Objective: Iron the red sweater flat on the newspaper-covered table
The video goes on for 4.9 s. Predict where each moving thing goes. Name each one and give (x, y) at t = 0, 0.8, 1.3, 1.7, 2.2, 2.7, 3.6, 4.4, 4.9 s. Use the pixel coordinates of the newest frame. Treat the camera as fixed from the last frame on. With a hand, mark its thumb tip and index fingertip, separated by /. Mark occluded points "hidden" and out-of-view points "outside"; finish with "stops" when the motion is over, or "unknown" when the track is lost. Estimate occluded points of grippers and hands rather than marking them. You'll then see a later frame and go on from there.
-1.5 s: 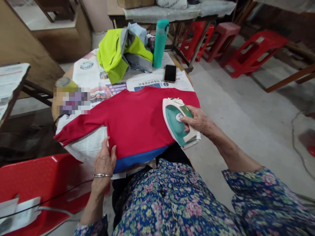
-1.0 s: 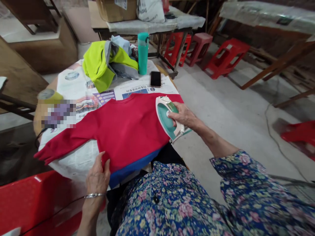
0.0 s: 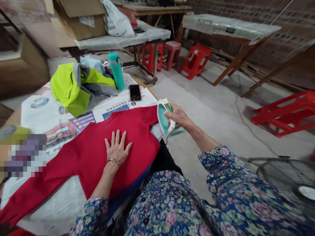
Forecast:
white and teal iron: (165, 118) (156, 119) (157, 120) (123, 137) (104, 146) (102, 186) (155, 139) (167, 118) (150, 141)
left hand: (128, 142)/(125, 132) (128, 143)/(126, 134) (134, 145)/(131, 133) (128, 171)/(124, 158) (117, 184)/(102, 175) unknown
right hand: (164, 115)/(165, 112) (155, 115)/(155, 111) (156, 118)/(157, 115) (121, 136)/(118, 131) (101, 147)/(98, 141) (103, 199)/(90, 196) (159, 142)/(154, 137) (166, 117)/(168, 113) (151, 143)/(147, 137)

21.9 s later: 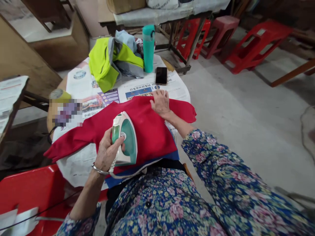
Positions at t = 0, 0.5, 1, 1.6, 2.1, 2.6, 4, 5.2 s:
white and teal iron: (124, 139) (131, 121) (111, 130) (122, 125) (111, 164) (117, 156) hidden (125, 114)
left hand: (127, 135)/(121, 129) (136, 119)/(133, 110) (112, 125)/(109, 121) (122, 119)/(119, 115) (111, 156)/(108, 173) (116, 147)/(111, 160) unknown
right hand: (149, 101)/(147, 95) (149, 117)/(147, 109) (149, 117)/(147, 108) (150, 117)/(148, 109) (149, 117)/(148, 109) (149, 117)/(149, 109) (146, 116)/(146, 108) (153, 116)/(152, 105)

